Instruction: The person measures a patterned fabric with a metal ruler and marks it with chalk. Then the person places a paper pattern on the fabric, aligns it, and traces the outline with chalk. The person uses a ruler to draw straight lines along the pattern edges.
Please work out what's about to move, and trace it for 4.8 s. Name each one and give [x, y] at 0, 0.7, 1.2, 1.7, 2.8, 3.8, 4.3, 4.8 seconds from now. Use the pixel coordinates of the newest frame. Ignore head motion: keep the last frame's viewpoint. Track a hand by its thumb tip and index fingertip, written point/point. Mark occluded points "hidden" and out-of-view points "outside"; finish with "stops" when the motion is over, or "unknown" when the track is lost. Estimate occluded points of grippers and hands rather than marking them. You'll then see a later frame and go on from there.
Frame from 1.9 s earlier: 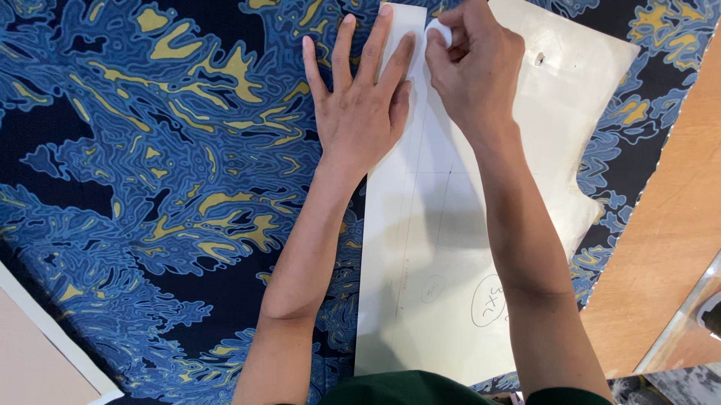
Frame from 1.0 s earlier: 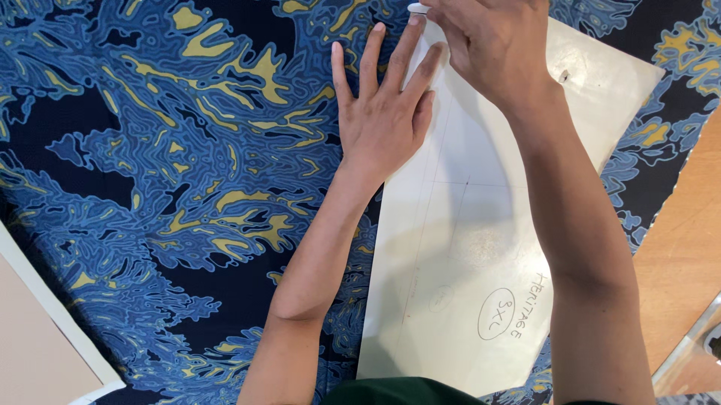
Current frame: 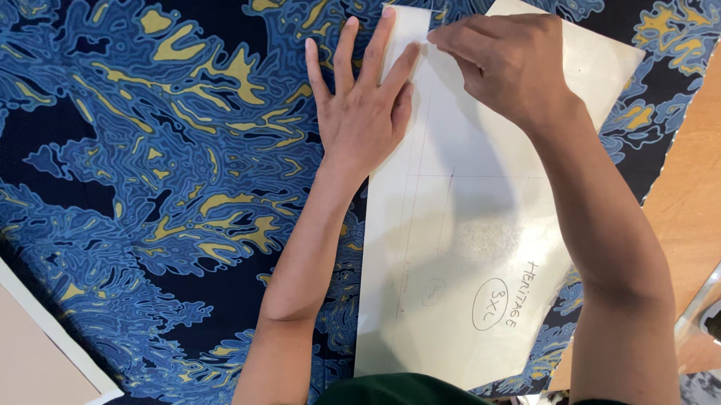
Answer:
white tailor's chalk piece: [431, 35] [498, 42] [496, 26] outside hidden hidden [613, 137] hidden
left hand: [405, 84]/[415, 48] [407, 85]/[416, 47] [406, 86]/[414, 49] [407, 84]/[415, 48] [558, 130]/[564, 98] [564, 123]/[593, 86] [562, 138]/[590, 87] [564, 138]/[587, 89]
right hand: [458, 38]/[441, 40] [490, 35]/[496, 20] [487, 19]/outside outside/[570, 3] [560, 27]/[572, 13] [708, 91]/[711, 87] [601, 137]/[621, 126] unknown

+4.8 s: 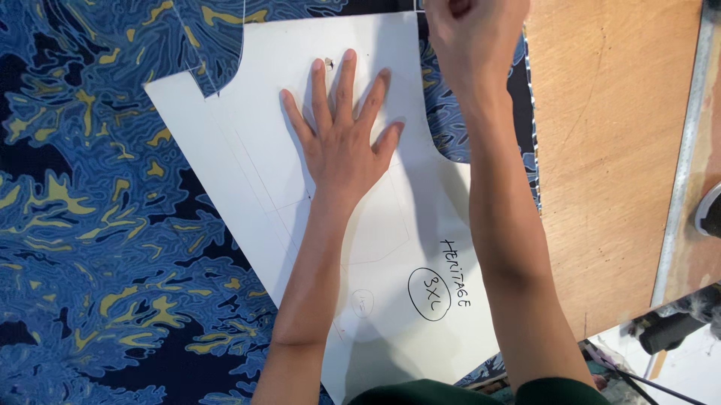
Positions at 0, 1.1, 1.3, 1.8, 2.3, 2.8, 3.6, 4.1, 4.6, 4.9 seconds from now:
white tailor's chalk piece: hidden [505, 160] [505, 210] [455, 202] [450, 207] [462, 247] [299, 368] [200, 160] [230, 192] [285, 333]

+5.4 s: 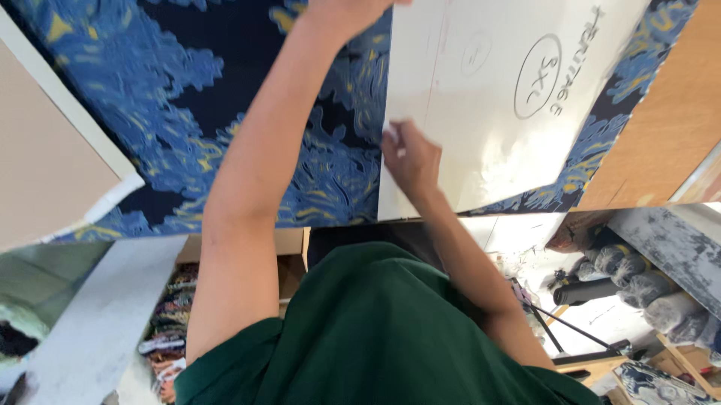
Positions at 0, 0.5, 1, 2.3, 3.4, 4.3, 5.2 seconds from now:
white tailor's chalk piece: [391, 130] [415, 248] [394, 242] [469, 230] hidden hidden hidden
long metal ruler: [696, 178] [696, 178] [696, 178] [696, 178] [696, 178] outside [719, 113]
right hand: [387, 136]/[394, 128] [418, 253]/[414, 244] [404, 243]/[402, 242] [479, 234]/[476, 230] [590, 230]/[580, 237] [626, 226]/[636, 223] [570, 247]/[586, 251]

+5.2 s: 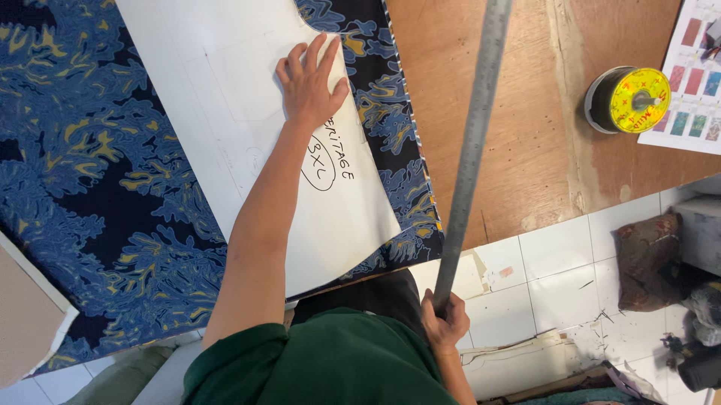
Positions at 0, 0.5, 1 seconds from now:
long metal ruler: [475, 135] [355, 125] [354, 134]
left hand: [342, 83]/[335, 39] [312, 62]/[309, 39] [338, 72]/[329, 37]
right hand: [427, 292]/[443, 292] [375, 252]/[393, 241] [393, 276]/[402, 275]

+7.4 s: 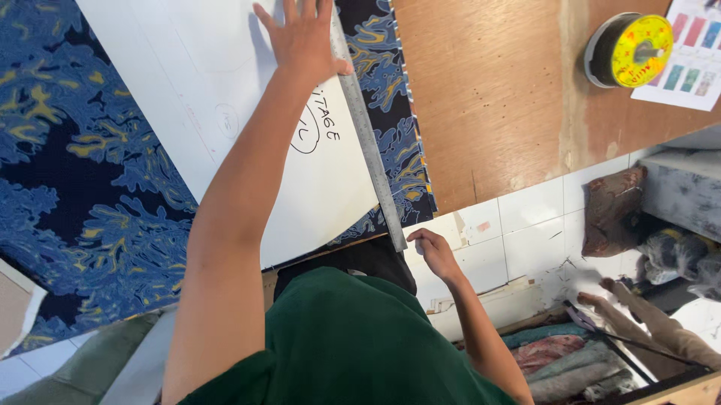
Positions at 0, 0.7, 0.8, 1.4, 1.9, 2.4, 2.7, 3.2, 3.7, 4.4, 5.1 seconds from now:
white tailor's chalk piece: hidden hidden [384, 223] hidden hidden hidden hidden hidden outside hidden hidden
long metal ruler: hidden [419, 79] [456, 76] outside hidden hidden hidden hidden hidden hidden hidden
right hand: [418, 242]/[410, 241] [428, 220]/[448, 215] [455, 210]/[473, 207] [469, 157]/[501, 139] [285, 290]/[304, 276] [244, 337]/[256, 326] [173, 351]/[184, 339] [80, 376]/[88, 366] [109, 373]/[115, 364] [93, 386]/[102, 377] [88, 393]/[94, 385]

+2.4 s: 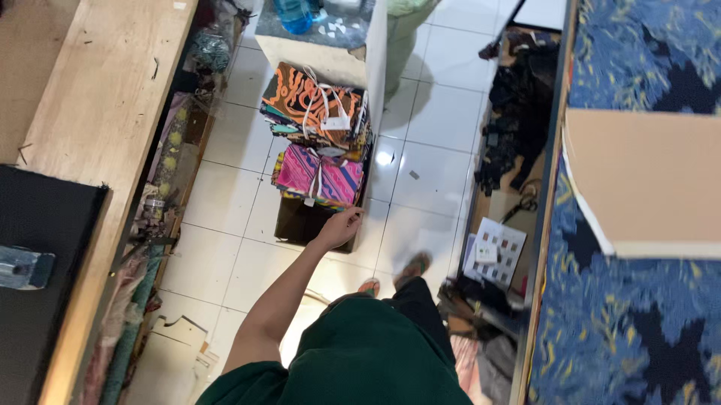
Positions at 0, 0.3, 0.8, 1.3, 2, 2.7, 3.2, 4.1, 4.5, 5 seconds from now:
white tailor's chalk piece: hidden hidden hidden hidden hidden hidden hidden [396, 52] [400, 41] [397, 28]
left hand: [361, 225]/[364, 211] [373, 170]/[372, 160] [343, 60]/[342, 55] [340, 17]/[338, 9] [335, 7]/[336, 2] [361, 14]/[358, 11] [336, 17]/[334, 12] [390, 57]/[390, 56] [397, 47]/[400, 52] [391, 31]/[394, 38]
right hand: [444, 332]/[445, 347] [465, 256]/[466, 268] [491, 166]/[489, 171] [468, 174]/[468, 179] [463, 149]/[462, 157] [460, 139]/[460, 146] [422, 65]/[423, 68] [402, 44]/[400, 43] [403, 33]/[402, 32] [403, 14]/[401, 19]

